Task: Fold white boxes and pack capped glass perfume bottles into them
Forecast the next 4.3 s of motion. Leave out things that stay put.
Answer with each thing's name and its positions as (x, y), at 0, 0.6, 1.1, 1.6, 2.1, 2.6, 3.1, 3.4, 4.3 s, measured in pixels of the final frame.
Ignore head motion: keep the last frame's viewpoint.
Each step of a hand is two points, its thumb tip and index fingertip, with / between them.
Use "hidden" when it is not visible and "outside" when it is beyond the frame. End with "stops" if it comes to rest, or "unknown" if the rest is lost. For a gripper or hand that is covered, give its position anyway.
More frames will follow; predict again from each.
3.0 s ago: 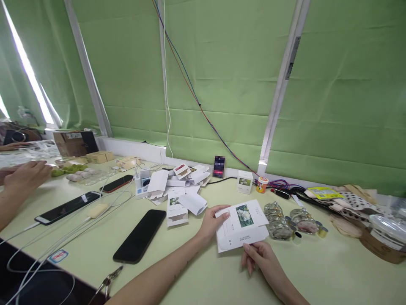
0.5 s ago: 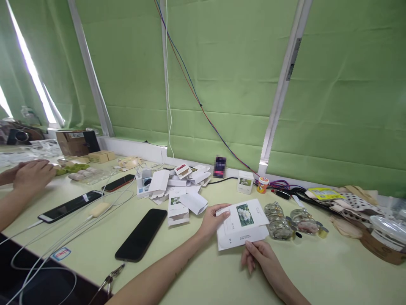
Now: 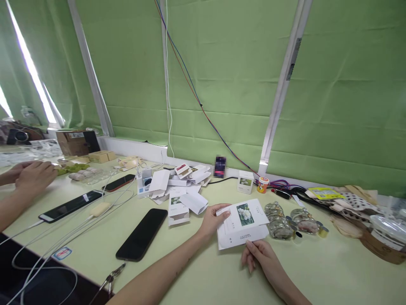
white perfume box with flower picture: (242, 225) (243, 225) (243, 225) (244, 226) (263, 233) (254, 236) (250, 237) (250, 237) (243, 222)
left hand: (232, 212)/(232, 207) (231, 212)/(232, 208) (230, 211)/(234, 210) (233, 218)/(235, 211) (250, 259)/(255, 228) (241, 226)/(246, 217) (238, 222)/(239, 235) (237, 222)/(238, 234) (234, 215)/(241, 215)
right hand: (246, 239)/(244, 261) (246, 239)/(244, 262) (247, 240)/(243, 263) (249, 236)/(246, 251) (255, 239)/(251, 225) (254, 233)/(253, 221) (252, 235)/(248, 224) (252, 234)/(247, 225) (255, 230)/(251, 236)

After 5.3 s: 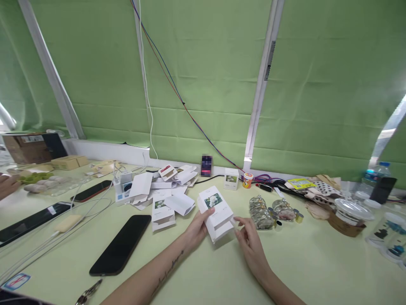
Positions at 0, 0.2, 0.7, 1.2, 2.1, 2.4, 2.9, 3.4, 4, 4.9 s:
white perfume box with flower picture: (216, 213) (218, 213) (219, 213) (223, 213) (227, 213) (228, 215) (227, 214) (226, 211) (228, 211) (229, 213)
left hand: (215, 209)/(215, 206) (215, 209)/(216, 208) (214, 208)/(212, 204) (215, 209)/(220, 205) (226, 233)/(224, 203) (226, 235)/(225, 204) (225, 232)/(224, 203) (225, 232)/(224, 202) (227, 236)/(226, 205) (229, 238)/(228, 208)
right hand: (236, 229)/(232, 219) (236, 230)/(231, 230) (235, 232)/(236, 231) (239, 229)/(243, 220) (244, 224)/(239, 214) (243, 225)/(241, 215) (244, 224)/(239, 216) (240, 226)/(240, 210) (242, 225)/(241, 213) (238, 228)/(241, 210)

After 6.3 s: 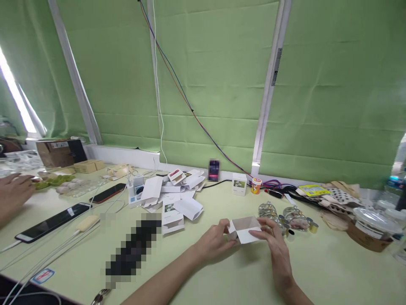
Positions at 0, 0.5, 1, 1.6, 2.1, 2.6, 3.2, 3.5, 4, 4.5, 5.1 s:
white perfume box with flower picture: (245, 231) (242, 232) (240, 223) (241, 211) stops
white folded cardboard insert: (188, 208) (188, 208) (188, 208) (193, 214) (217, 187) (246, 179) (243, 181) (238, 185) (245, 194) (245, 188) (252, 192)
left hand: (234, 242)/(232, 229) (237, 245)/(234, 233) (227, 233)/(224, 220) (183, 205)/(180, 207) (206, 184)/(201, 184) (235, 186)/(231, 166) (242, 194)/(230, 162) (254, 201)/(237, 169) (249, 205)/(247, 181) (235, 203)/(243, 180) (257, 217)/(252, 177)
right hand: (268, 237)/(252, 234) (255, 234)/(254, 218) (261, 233)/(257, 221) (260, 231)/(253, 221) (244, 190)/(242, 184) (261, 177)/(258, 174) (257, 178)/(249, 179) (257, 181)/(247, 179) (249, 195)/(245, 179) (254, 183)/(250, 178) (259, 180)/(255, 188)

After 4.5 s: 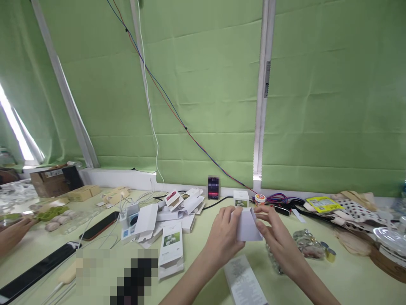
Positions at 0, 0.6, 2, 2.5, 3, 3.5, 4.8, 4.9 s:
white perfume box with flower picture: (245, 281) (245, 281) (246, 280) (242, 279) (232, 267) (229, 272) (234, 269) (235, 268)
white folded cardboard insert: (248, 225) (256, 233) (265, 254) (254, 264) (235, 250) (229, 265) (237, 259) (237, 259)
left hand: (238, 240)/(245, 211) (265, 263)/(254, 211) outside/(245, 240) outside/(241, 238) (233, 290)/(236, 231) (229, 254)/(239, 244) (225, 254)/(229, 265) (229, 256)/(233, 259)
right hand: (257, 220)/(252, 210) (263, 214)/(260, 222) (279, 232)/(275, 241) (270, 250)/(268, 258) (243, 287)/(237, 271) (242, 272)/(232, 273) (250, 276)/(240, 260) (273, 268)/(265, 255)

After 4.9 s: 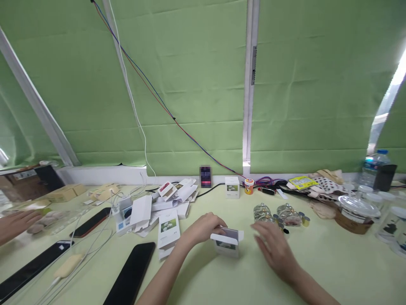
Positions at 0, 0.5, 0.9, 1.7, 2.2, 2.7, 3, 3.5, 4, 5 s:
round glass perfume bottle: (267, 223) (267, 223) (271, 228) (266, 249) (261, 249) (265, 263) (265, 263) (266, 262) (266, 262) (267, 275)
small metallic bottle cap: (286, 231) (286, 231) (286, 231) (286, 231) (286, 231) (293, 237) (289, 238) (282, 245) (290, 240) (298, 244)
left hand: (221, 233)/(224, 235) (231, 249)/(236, 247) (266, 299)/(259, 301) (254, 273)/(261, 258) (257, 256)/(256, 240) (259, 269)/(259, 254) (260, 268)/(260, 255) (261, 267)/(261, 255) (261, 267)/(261, 255) (268, 269)/(268, 256)
right hand: (258, 236)/(252, 227) (288, 209)/(283, 212) (274, 217)/(276, 224) (266, 241)/(262, 241) (284, 216)/(281, 220) (286, 234)/(287, 236) (293, 235)/(286, 232) (284, 247)/(278, 247) (292, 241)/(286, 237) (275, 250)/(273, 248)

